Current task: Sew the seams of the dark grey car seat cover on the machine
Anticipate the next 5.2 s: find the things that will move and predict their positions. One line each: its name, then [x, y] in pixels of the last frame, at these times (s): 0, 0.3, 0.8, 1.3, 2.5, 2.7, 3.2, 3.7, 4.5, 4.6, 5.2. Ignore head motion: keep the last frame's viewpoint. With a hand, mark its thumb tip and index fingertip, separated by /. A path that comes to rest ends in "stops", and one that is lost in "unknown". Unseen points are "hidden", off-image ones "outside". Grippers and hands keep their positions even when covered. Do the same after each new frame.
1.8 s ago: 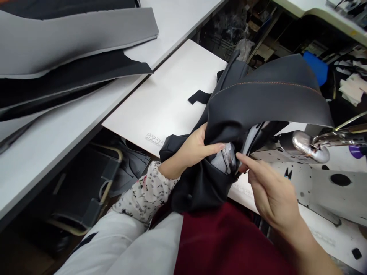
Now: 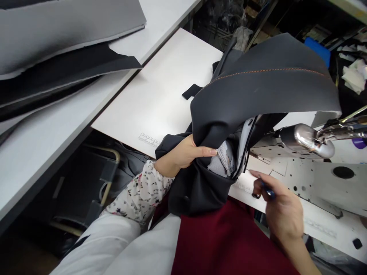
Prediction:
dark grey car seat cover: [238, 111] [238, 111] [238, 112] [237, 112] [237, 111] [236, 111] [236, 109] [235, 109] [236, 110] [235, 110] [232, 116]
blue thread snips: [267, 189] [244, 177] [244, 174] [331, 191] [286, 164] stops
left hand: [220, 153]/[219, 140] [219, 154]/[220, 141] [220, 154]/[220, 141] [219, 155]/[220, 138] [220, 157]/[220, 138] [221, 157]/[220, 140] [221, 157]/[220, 139] [220, 157]/[220, 139] [221, 158]/[219, 140] [221, 158]/[219, 141] [220, 161]/[218, 152]
right hand: [274, 188]/[254, 175] [237, 176]/[243, 173] [232, 173]/[241, 172] [333, 188]/[319, 191] [254, 180]/[240, 165] [246, 172]/[231, 159] [247, 173]/[230, 159] [248, 174]/[229, 158] [247, 174]/[231, 160] [242, 170]/[231, 165] unknown

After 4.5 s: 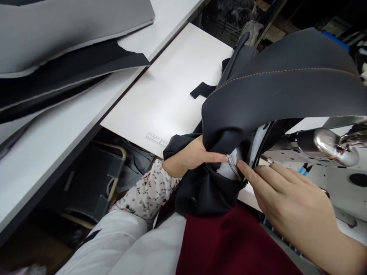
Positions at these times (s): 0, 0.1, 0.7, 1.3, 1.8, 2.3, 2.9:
dark grey car seat cover: [249, 112] [248, 111] [245, 118] [244, 112] stops
left hand: [231, 161]/[229, 142] [231, 162]/[229, 143] [230, 164]/[227, 155] [224, 148]/[225, 141] [227, 154]/[227, 142] [228, 154]/[227, 143] [227, 158]/[228, 145]

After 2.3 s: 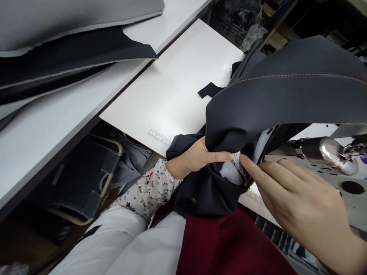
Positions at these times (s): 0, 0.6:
right hand: [263, 177]/[244, 160] [252, 172]/[247, 172]

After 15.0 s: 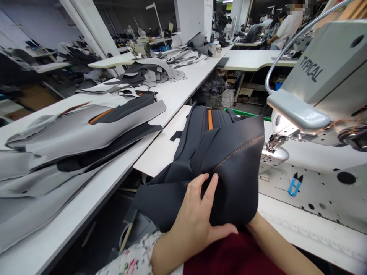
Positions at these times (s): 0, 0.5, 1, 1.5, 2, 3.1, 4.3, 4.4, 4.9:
dark grey car seat cover: [212, 160] [212, 159] [212, 155] [216, 154] [220, 158] [219, 151] stops
left hand: [237, 230]/[216, 176] [224, 224]/[228, 177] [219, 197]/[223, 176] [213, 184]/[214, 163] [223, 170]/[223, 178] [223, 169]/[222, 171] [222, 169]/[219, 169] stops

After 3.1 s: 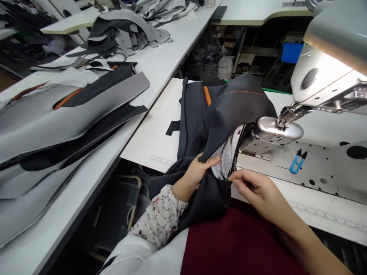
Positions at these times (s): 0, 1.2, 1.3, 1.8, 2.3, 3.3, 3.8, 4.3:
blue thread snips: [298, 161] [298, 161] [298, 161] [302, 161] [282, 187] [296, 176] [303, 171] [303, 171]
right hand: [234, 181]/[231, 185] [274, 163]/[282, 151] [280, 160]/[292, 147] [300, 165]/[303, 158] [283, 176]/[271, 177] unknown

